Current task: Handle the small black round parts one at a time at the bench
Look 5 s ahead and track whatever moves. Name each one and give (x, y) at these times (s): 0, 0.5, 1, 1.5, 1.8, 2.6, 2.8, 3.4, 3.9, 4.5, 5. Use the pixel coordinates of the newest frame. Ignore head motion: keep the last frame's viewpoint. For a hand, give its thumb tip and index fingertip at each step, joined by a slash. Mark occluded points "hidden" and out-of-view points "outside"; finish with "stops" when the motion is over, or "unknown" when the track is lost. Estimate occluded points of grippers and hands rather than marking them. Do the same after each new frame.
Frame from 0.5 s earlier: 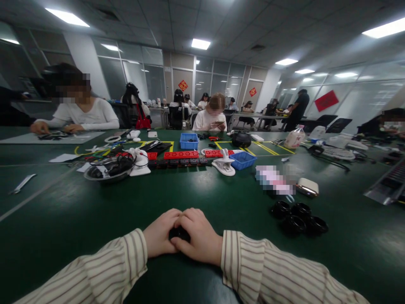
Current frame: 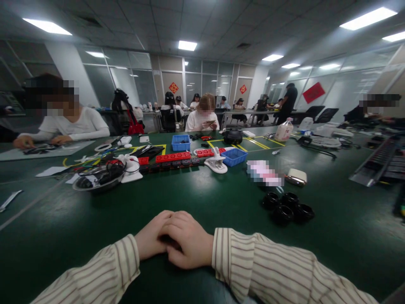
black plastic round cap nut: (171, 241) (172, 233) (173, 238) (172, 239) (174, 246) (173, 239) (173, 237) (173, 239) (173, 233) stops
left hand: (173, 244)/(183, 225) (172, 242)/(178, 230) (175, 248)/(186, 224) (172, 245)/(178, 236) (174, 251)/(186, 230) (172, 247)/(181, 237) (175, 253)/(185, 226) (171, 247)/(182, 233) (175, 253)/(183, 216) (170, 250)/(181, 236) (177, 251)/(183, 228)
right hand: (169, 251)/(161, 239) (167, 241)/(168, 233) (166, 251)/(163, 239) (168, 246)/(167, 243) (170, 253)/(163, 249) (172, 250)/(163, 249) (168, 249)/(164, 237) (171, 245)/(165, 240) (165, 247)/(166, 232) (173, 248)/(165, 246) (164, 248)/(169, 233)

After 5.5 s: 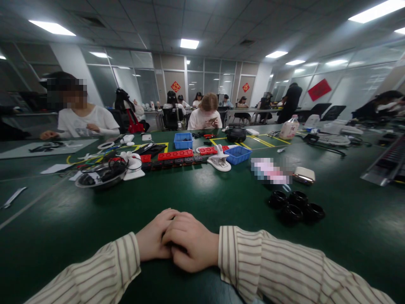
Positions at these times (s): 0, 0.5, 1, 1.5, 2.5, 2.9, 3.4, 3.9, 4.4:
black plastic threaded fitting body: (175, 247) (173, 238) (174, 245) (173, 239) (171, 241) (174, 249) (172, 239) (172, 246) (172, 239)
black plastic round cap nut: (176, 235) (176, 234) (176, 235) (176, 235) (176, 240) (176, 238) (175, 236) (177, 245) (175, 235)
right hand: (174, 252)/(165, 248) (168, 245)/(171, 233) (174, 252)/(165, 247) (169, 244)/(170, 233) (169, 247)/(169, 240) (172, 256)/(166, 253) (168, 246)/(170, 234) (173, 253)/(164, 245) (169, 244)/(169, 235)

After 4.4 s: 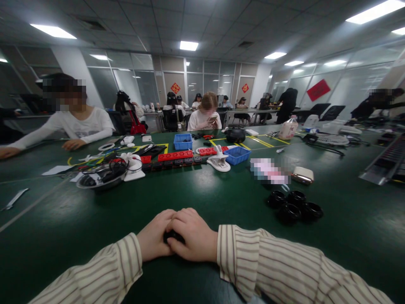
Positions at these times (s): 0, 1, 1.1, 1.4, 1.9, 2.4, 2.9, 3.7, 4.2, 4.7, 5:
black plastic threaded fitting body: (172, 238) (173, 237) (173, 238) (173, 237) (173, 237) (164, 235) (173, 235) (173, 243) (173, 237) (174, 224) (174, 218)
black plastic round cap nut: (175, 235) (176, 234) (176, 235) (176, 234) (175, 233) (176, 232) (176, 232) (178, 242) (176, 233) (189, 209) (195, 198)
left hand: (174, 244)/(183, 230) (180, 249)/(186, 227) (178, 246)/(184, 231) (177, 247)/(185, 233) (179, 248)/(184, 226) (167, 244)/(181, 230) (177, 246)/(184, 223) (176, 247)/(187, 226) (176, 245)/(184, 224) (178, 232)/(176, 222) (178, 225)/(177, 213)
right hand: (170, 243)/(169, 234) (167, 247)/(169, 232) (168, 244)/(169, 234) (175, 250)/(166, 249) (169, 243)/(171, 230) (171, 244)/(163, 241) (167, 245)/(170, 229) (174, 250)/(166, 243) (167, 247)/(167, 230) (186, 199)/(182, 205) (185, 199)/(190, 197)

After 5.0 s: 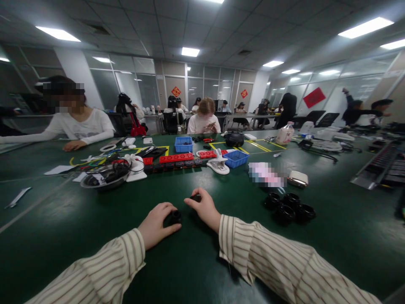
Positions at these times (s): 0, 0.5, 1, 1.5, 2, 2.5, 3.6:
black plastic threaded fitting body: (175, 218) (176, 218) (176, 218) (217, 228) (265, 240) (320, 253) (310, 237)
black plastic round cap nut: (196, 198) (195, 201) (196, 206) (196, 206) (196, 206) (196, 206) (194, 214)
left hand: (179, 224)/(178, 213) (160, 196)/(163, 206) (165, 198)/(157, 214) (148, 188)/(148, 210) (155, 191)/(153, 210) (156, 191)/(155, 210) (160, 195)/(157, 211)
right hand: (186, 200)/(191, 198) (191, 202)/(192, 199) (169, 219)/(170, 203) (172, 234)/(166, 238) (279, 301)/outside (310, 247)/(305, 238) (188, 221)/(191, 200)

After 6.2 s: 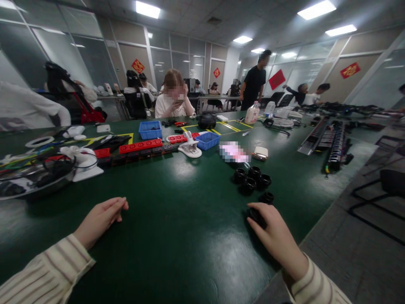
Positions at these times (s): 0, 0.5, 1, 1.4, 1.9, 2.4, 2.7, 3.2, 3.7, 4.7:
black plastic round cap nut: (255, 215) (293, 194) (276, 189) (271, 194) stops
black plastic round fitting with cap: (239, 176) (239, 176) (239, 176) (239, 176) (239, 176) (237, 172) (218, 180) (136, 247) (135, 239) (125, 252)
left hand: (127, 198)/(126, 208) (126, 199)/(126, 210) (127, 198)/(127, 209) (128, 199)/(128, 209) (129, 200)/(130, 210) (128, 200)/(130, 211) (130, 201)/(131, 211) (104, 249)/(137, 213) (138, 250)/(145, 228) (137, 266)/(147, 228)
right hand: (251, 216)/(249, 206) (281, 190)/(292, 186) (277, 191)/(278, 188) (266, 194)/(270, 188) (269, 180)/(270, 173) (235, 175)/(241, 174) (213, 184)/(218, 184) (127, 267)/(127, 245) (121, 262)/(113, 233) (130, 274)/(126, 273)

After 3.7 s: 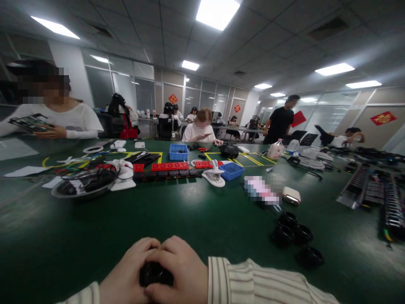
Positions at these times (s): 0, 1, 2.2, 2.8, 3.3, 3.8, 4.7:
black plastic round fitting with cap: (156, 274) (147, 288) (158, 288) (145, 290) (156, 283) outside (152, 295)
left hand: (156, 291)/(166, 262) outside/(171, 264) outside/(175, 261) outside/(173, 269) outside/(169, 269) outside/(175, 263) outside/(172, 276)
right hand: outside/(142, 262) outside outside/(145, 274) outside outside/(155, 273) outside outside/(147, 303)

